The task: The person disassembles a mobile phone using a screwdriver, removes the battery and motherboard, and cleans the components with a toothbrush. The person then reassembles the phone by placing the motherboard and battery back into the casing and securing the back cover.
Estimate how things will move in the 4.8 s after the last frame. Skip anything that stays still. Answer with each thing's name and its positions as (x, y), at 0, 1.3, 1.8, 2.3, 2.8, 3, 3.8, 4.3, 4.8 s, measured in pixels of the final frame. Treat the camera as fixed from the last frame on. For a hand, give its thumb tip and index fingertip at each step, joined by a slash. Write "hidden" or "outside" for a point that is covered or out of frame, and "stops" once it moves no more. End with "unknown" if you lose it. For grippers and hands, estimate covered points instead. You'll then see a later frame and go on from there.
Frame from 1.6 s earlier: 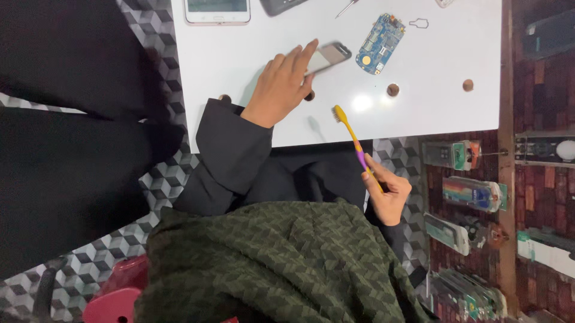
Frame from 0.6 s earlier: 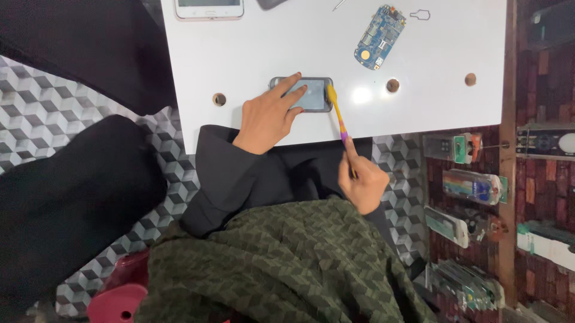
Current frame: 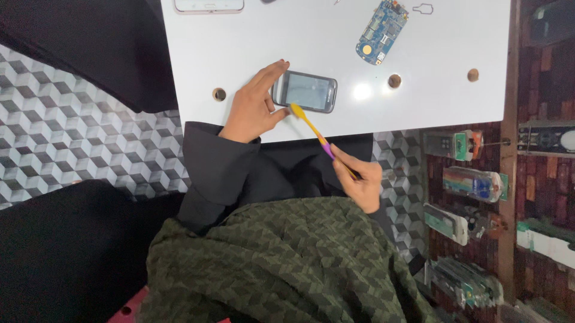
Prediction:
yellow and purple toothbrush: (323, 144) (327, 86) (433, 75) (366, 92) (376, 105) (371, 112) (393, 40) (392, 35) (392, 35)
gray phone screen assembly: (305, 92) (306, 94) (298, 77) (281, 55) (275, 52) stops
blue phone motherboard: (382, 32) (382, 32) (382, 32) (349, 62) (334, 72) (325, 72) (324, 73) (320, 73) (328, 57)
dark gray phone rear casing: (268, 1) (268, 1) (268, 1) (268, 1) (268, 1) (268, 1) (268, 1) outside (292, 84)
left hand: (288, 114)/(288, 65) (291, 113)/(281, 56) (289, 102)/(274, 56) (272, 83)/(273, 66) (318, 126)/(317, 96) (320, 133)/(322, 104) (322, 129)/(320, 96) (318, 122)/(314, 91) (293, 102)/(275, 61)
right hand: (336, 161)/(337, 145) (362, 100)/(341, 82) (416, 114)/(429, 92) (380, 129)/(373, 101) (397, 147)/(386, 115) (397, 150)/(383, 123) (374, 67)/(385, 30) (305, 15)/outside (327, 70)/(324, 67)

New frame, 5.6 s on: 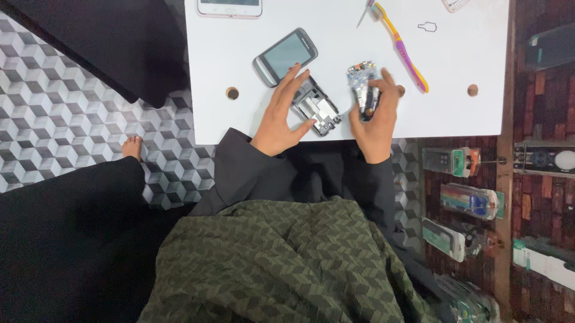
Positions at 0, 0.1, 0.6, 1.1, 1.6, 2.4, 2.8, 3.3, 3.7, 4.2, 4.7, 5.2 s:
blue phone motherboard: (364, 90) (367, 90) (367, 96) (324, 110) (321, 110) (320, 111) (313, 113) (327, 110) (313, 127) (311, 101) (313, 109) (313, 110)
dark gray phone rear casing: (314, 106) (317, 107) (322, 111) (317, 111) (318, 114) (317, 113) (305, 112) (306, 112) (289, 112) (299, 103) (301, 105) (303, 109)
left hand: (312, 124)/(306, 74) (316, 129)/(311, 77) (323, 133)/(311, 78) (319, 137)/(306, 72) (316, 131)/(305, 72) (314, 130)/(285, 67) (308, 136)/(306, 83) (304, 124)/(302, 76) (277, 91)/(302, 76) (295, 106)/(306, 79) (306, 130)/(311, 86) (306, 136)/(311, 90)
right hand: (355, 105)/(374, 83) (353, 105)/(382, 82) (361, 110)/(397, 83) (323, 128)/(350, 99) (319, 128)/(341, 101) (319, 130)/(348, 105) (312, 136)/(341, 115) (322, 136)/(351, 110) (317, 147)/(342, 114) (309, 128)/(336, 102) (313, 132)/(340, 104) (312, 133)/(340, 107)

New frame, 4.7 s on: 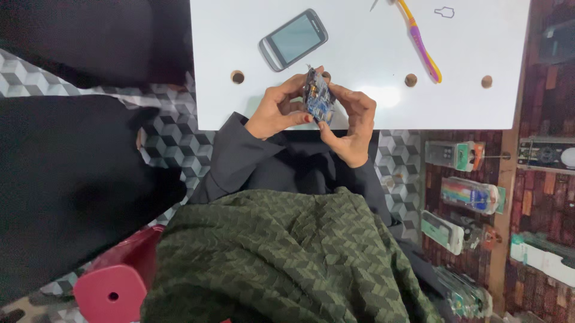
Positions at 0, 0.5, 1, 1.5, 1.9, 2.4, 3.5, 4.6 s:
blue phone motherboard: (320, 98) (320, 99) (318, 101) (319, 101) (313, 105) (330, 132) (331, 130) (350, 116)
dark gray phone rear casing: (310, 92) (312, 96) (311, 98) (313, 98) (309, 101) (328, 127) (329, 126) (324, 105)
left hand: (312, 119)/(320, 74) (312, 125)/(319, 78) (312, 126)/(320, 77) (314, 126)/(320, 78) (311, 106)/(315, 87) (316, 130)/(328, 115) (317, 123)/(324, 115) (324, 114)/(327, 97)
right hand: (319, 122)/(348, 94) (318, 123)/(349, 97) (317, 124)/(349, 96) (316, 125)/(346, 97) (319, 121)/(344, 95) (342, 127)/(343, 118) (337, 127)/(345, 120) (360, 117)/(375, 114)

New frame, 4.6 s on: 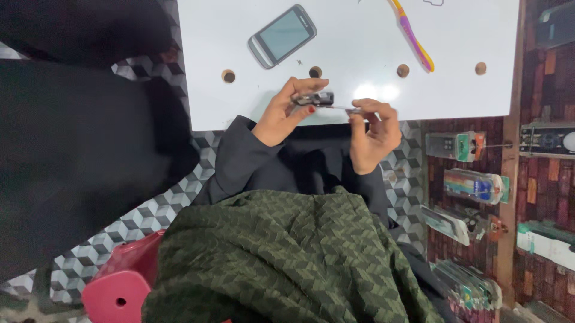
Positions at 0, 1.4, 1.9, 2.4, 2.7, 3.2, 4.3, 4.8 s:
gray phone screen assembly: (282, 36) (282, 36) (282, 36) (278, 29) (293, 68) (286, 85) (298, 87) (305, 107)
blue phone motherboard: (341, 109) (365, 82) (368, 81) (370, 79) (361, 104) (361, 105) (351, 123) (316, 126)
dark gray phone rear casing: (314, 99) (311, 80) (326, 41) (325, 53) stops
left hand: (315, 108)/(317, 90) (321, 100)/(314, 84) (340, 54)/(320, 25) (288, 44)/(275, 8) (267, 71)/(299, 60) (259, 77)/(299, 67) (268, 79)/(312, 70) (274, 99)/(319, 101)
right hand: (352, 109)/(366, 105) (382, 106)/(381, 87) (383, 107)/(384, 89) (379, 107)/(385, 90) (378, 117)/(399, 96) (379, 124)/(397, 98) (368, 124)/(377, 105) (327, 127)/(341, 120)

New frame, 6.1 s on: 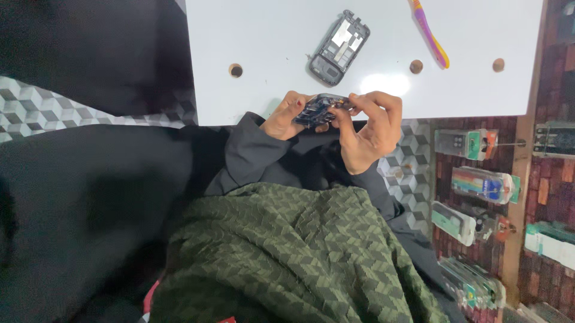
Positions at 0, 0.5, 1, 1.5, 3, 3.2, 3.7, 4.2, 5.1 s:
gray phone screen assembly: (322, 102) (325, 103) (321, 91) (311, 89) (289, 59) (290, 60) (292, 63) (298, 76) (297, 76)
blue phone motherboard: (322, 110) (325, 108) (321, 94) (311, 89) (289, 59) (290, 60) (292, 63) (302, 71) (305, 74)
dark gray phone rear casing: (339, 48) (339, 48) (339, 48) (339, 48) (353, 107) (347, 102) (336, 81) (311, 66) (305, 70)
left hand: (296, 104)/(326, 113) (300, 106)/(328, 112) (303, 84)/(313, 79) (304, 104)/(309, 73) (270, 64)/(277, 42) (270, 64)/(279, 43) (281, 69)/(283, 47) (293, 79)/(296, 48) (290, 75)/(298, 52)
right hand: (332, 103)/(354, 96) (337, 103)/(352, 95) (334, 101)/(345, 80) (326, 105)/(327, 96) (355, 130)/(351, 121) (363, 112)/(370, 103) (356, 91)/(368, 73) (332, 89)/(339, 55) (321, 103)/(328, 65)

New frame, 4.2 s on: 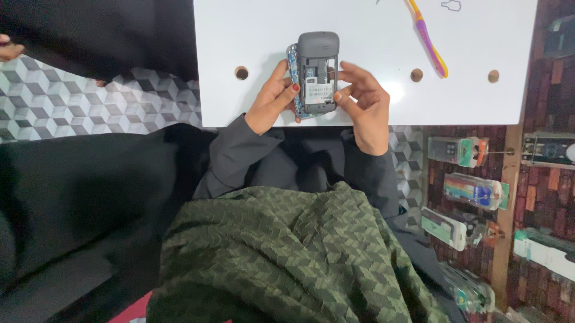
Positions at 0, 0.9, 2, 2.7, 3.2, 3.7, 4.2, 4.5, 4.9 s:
blue phone motherboard: (305, 78) (307, 81) (295, 75) (300, 80) (306, 86) (311, 87) (312, 89) (309, 91) (305, 85)
dark gray phone rear casing: (318, 74) (312, 78) (308, 74) (304, 79) (309, 83) (315, 83) (315, 85) (311, 86) (309, 83)
left hand: (296, 85)/(299, 56) (293, 82)/(301, 59) (281, 71)/(293, 54) (291, 78)/(294, 58) (299, 86)/(300, 70) (303, 92)/(303, 63) (304, 95)/(303, 64) (304, 96)/(300, 60) (298, 82)/(295, 61)
right hand: (333, 96)/(342, 64) (322, 110)/(330, 73) (317, 116)/(322, 93) (314, 117)/(316, 92) (323, 100)/(341, 64) (328, 99)/(337, 61) (330, 99)/(335, 60) (326, 101)/(334, 61) (323, 93)/(331, 61)

